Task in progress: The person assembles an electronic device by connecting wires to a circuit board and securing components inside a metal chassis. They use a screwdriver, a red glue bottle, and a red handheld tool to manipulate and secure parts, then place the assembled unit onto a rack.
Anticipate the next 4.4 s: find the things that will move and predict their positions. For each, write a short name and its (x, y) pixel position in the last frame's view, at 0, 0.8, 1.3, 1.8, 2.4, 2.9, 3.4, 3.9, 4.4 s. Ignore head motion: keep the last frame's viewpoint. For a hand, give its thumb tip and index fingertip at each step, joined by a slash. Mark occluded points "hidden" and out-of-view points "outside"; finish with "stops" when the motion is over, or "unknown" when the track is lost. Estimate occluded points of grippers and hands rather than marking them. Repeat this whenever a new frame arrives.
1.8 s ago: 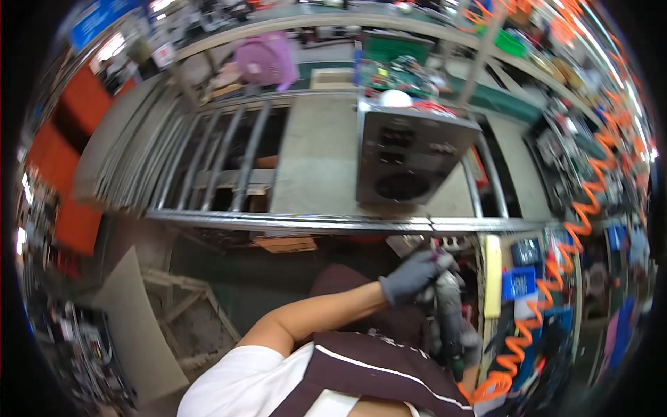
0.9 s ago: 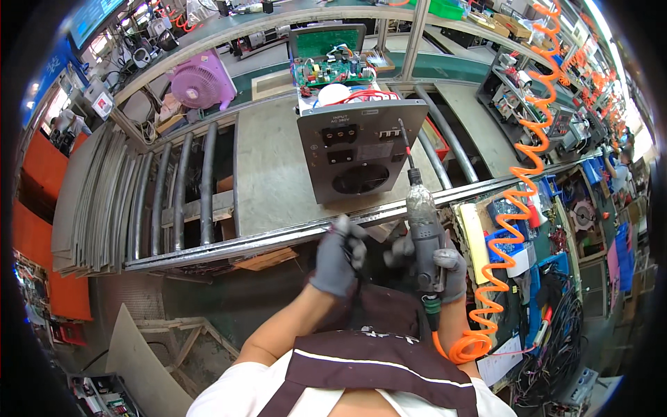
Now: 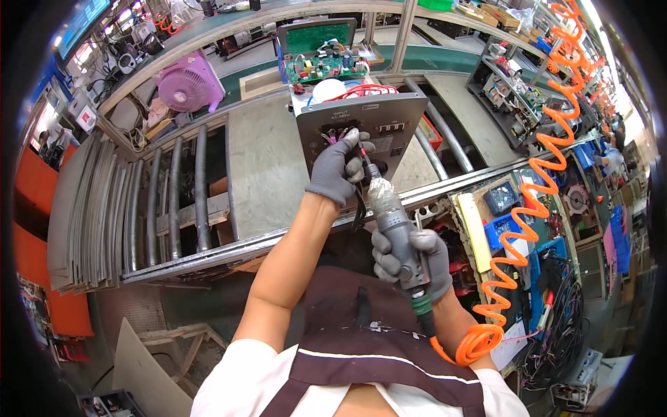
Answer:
pneumatic screwdriver with orange hose: (394, 225) (393, 243) (382, 229) (389, 243) (375, 230) (369, 231) (372, 233) (392, 247) (395, 237)
black power cable: (360, 208) (352, 213) (352, 212) (348, 213) (346, 213) (345, 216) (342, 219) (345, 215) (360, 198)
left hand: (352, 130)/(364, 135) (332, 137)/(349, 136) (339, 135)/(354, 140) (327, 132)/(348, 138) (329, 140)/(344, 145) (318, 149)/(333, 146) (314, 149)/(332, 144) (324, 148)/(347, 142) (331, 144)/(353, 139)
right hand: (418, 236)/(384, 228) (406, 263)/(382, 231) (392, 245)/(371, 217) (406, 263)/(377, 234) (388, 246)/(363, 221) (375, 248)/(357, 223) (386, 240)/(355, 229) (414, 263)/(382, 243) (413, 254)/(384, 231)

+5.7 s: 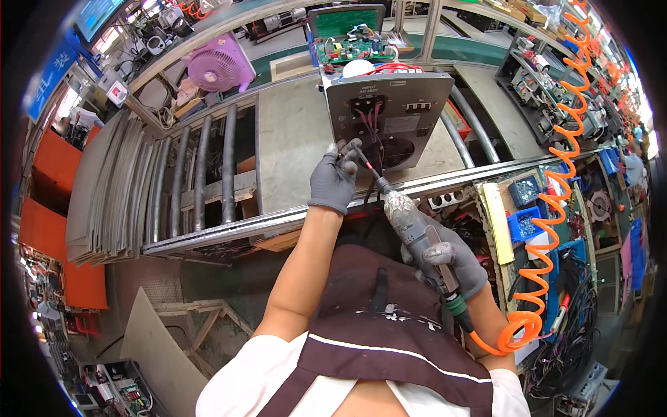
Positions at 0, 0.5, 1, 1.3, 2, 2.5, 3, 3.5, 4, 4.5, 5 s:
pneumatic screwdriver with orange hose: (415, 236) (411, 233) (413, 231) (414, 231) (414, 224) (422, 201) (421, 200) (403, 201) (410, 223) (404, 226) (415, 217)
black power cable: (375, 167) (377, 165) (378, 165) (377, 165) (377, 162) (377, 169) (376, 170) (371, 182) (370, 159) (372, 160) (372, 176)
left hand: (329, 147)/(343, 142) (341, 134)/(360, 145) (345, 132)/(357, 147) (350, 132)/(360, 150) (343, 130)/(362, 134) (342, 132)/(351, 135) (359, 122)/(367, 129) (353, 134)/(364, 140) (341, 116)/(356, 123) (338, 122)/(353, 135) (354, 118)/(360, 128)
right hand: (435, 255)/(406, 218) (431, 256)/(404, 220) (433, 261)/(403, 220) (416, 261)/(412, 205) (426, 253)/(406, 204) (432, 218)/(412, 185) (430, 224)/(413, 181) (403, 216)/(396, 175) (424, 243)/(400, 199) (404, 255)/(401, 197) (432, 242)/(407, 196)

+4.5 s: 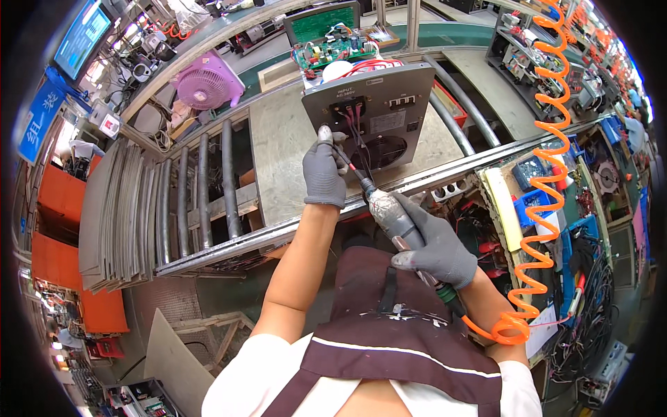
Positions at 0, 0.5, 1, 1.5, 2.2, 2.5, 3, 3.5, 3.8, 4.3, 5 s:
pneumatic screwdriver with orange hose: (400, 228) (409, 218) (402, 211) (391, 205) (462, 242) (544, 252) (584, 257) hidden hidden hidden hidden
black power cable: (364, 162) (366, 178) stops
open metal chassis with circuit board: (360, 96) (360, 96) (360, 96) (360, 96) (360, 96) (360, 96) (360, 96) (360, 96) (365, 86) (359, 89) (378, 102)
left hand: (324, 127)/(342, 139) (340, 121)/(349, 130) (348, 130)/(351, 133) (347, 127)/(349, 128) (349, 124)/(350, 132) (347, 126)/(344, 136) (254, 202)/(262, 201) (311, 158)/(320, 154) (311, 166)/(327, 164) (289, 72)/(303, 77) (286, 123)/(311, 119)
right hand: (401, 258)/(396, 198) (426, 245)/(401, 196) (408, 231)/(396, 185) (397, 225)/(385, 183) (470, 253)/(450, 219) (578, 252)/(579, 237) (583, 251)/(589, 247) (536, 127)/(534, 113) (444, 73)/(437, 69) (450, 81)/(447, 98) (488, 54)/(485, 67)

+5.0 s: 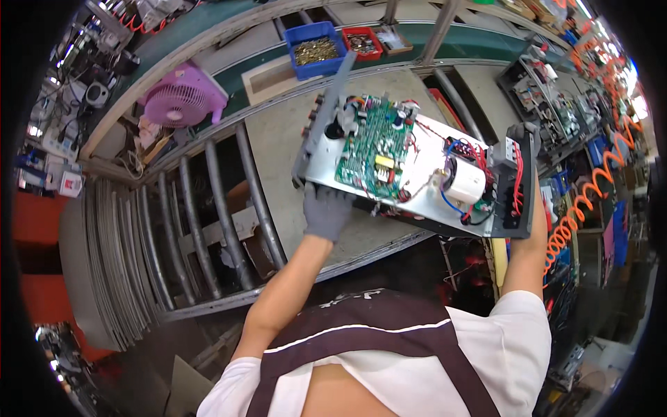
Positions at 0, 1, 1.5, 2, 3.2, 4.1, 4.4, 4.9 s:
black power cable: (403, 254) (403, 254) (403, 254) (403, 254) (403, 254) (171, 401) (164, 399) (164, 399)
open metal chassis with circuit board: (417, 167) (379, 167) (320, 220) (227, 315) (228, 409) outside outside outside
gray pallet board: (354, 214) (354, 214) (354, 214) (354, 214) (354, 214) (354, 214) (354, 214) (293, 186)
left hand: (306, 178)/(333, 169) (285, 213)/(303, 183) (244, 312)/(243, 287) outside outside outside outside (224, 334)/(228, 334)
right hand: (530, 127)/(523, 140) (324, 146)/(328, 164) (253, 234)/(266, 245) (201, 362)/(218, 363) (141, 359)/(150, 364) (185, 355)/(192, 351) (328, 285)/(331, 277) (385, 201)/(404, 193)

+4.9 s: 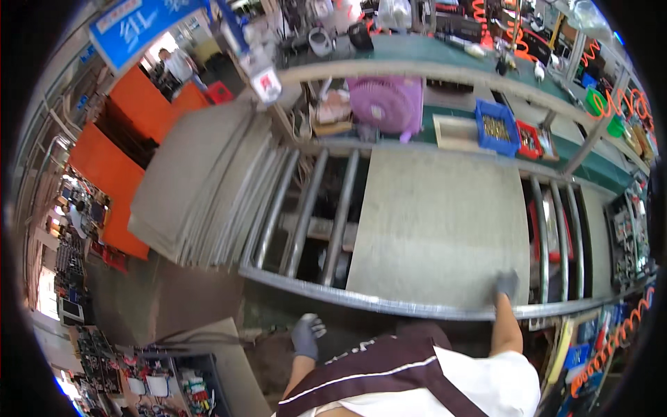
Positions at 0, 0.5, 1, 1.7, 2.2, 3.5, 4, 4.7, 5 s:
gray pallet board: (440, 227) (434, 224) (371, 218) (213, 207) (193, 192) (186, 144) hidden hidden hidden
left hand: (309, 317)/(313, 319) (348, 251)/(342, 259) (265, 227)/(265, 236) (148, 303)/(157, 299) (171, 279)/(166, 280) (172, 241)/(168, 241) (339, 222)/(337, 213) (458, 240)/(458, 227) (469, 248)/(469, 235)
right hand: (500, 272)/(513, 272) (522, 277)/(531, 286) (486, 275)/(482, 280) (279, 148)/(289, 130) (223, 207)/(205, 182) (330, 261)/(323, 244) (480, 349)/(480, 355) (465, 382)/(467, 386) (477, 375)/(475, 378)

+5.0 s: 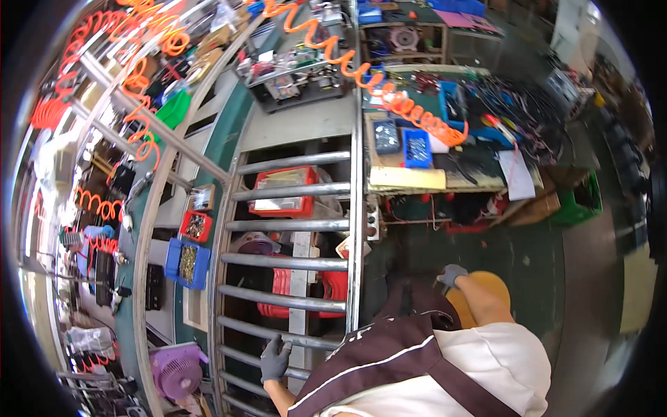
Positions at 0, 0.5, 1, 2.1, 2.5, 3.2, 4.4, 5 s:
stool with round yellow seat: (479, 298) hidden hidden hidden hidden (464, 260) hidden hidden
open metal chassis with circuit board: (295, 75) (295, 75) (287, 70) (267, 129) (277, 190) (264, 267) (265, 234) (262, 238)
gray pallet board: (297, 120) (297, 120) (286, 130) (284, 206) (282, 271) (310, 283) stops
left hand: (288, 345)/(278, 337) (317, 286)/(303, 285) (329, 270)/(319, 278) (282, 259)/(278, 255) (201, 278)/(213, 275) (176, 306)/(187, 304) (216, 284)/(221, 276) (211, 288)/(216, 284)
right hand: (438, 277)/(443, 273) (340, 133)/(346, 121) (332, 71)/(337, 64) (321, 160)/(328, 141) (325, 279)/(319, 273) (294, 320)/(279, 328) (343, 232)/(333, 238) (376, 137)/(375, 119)

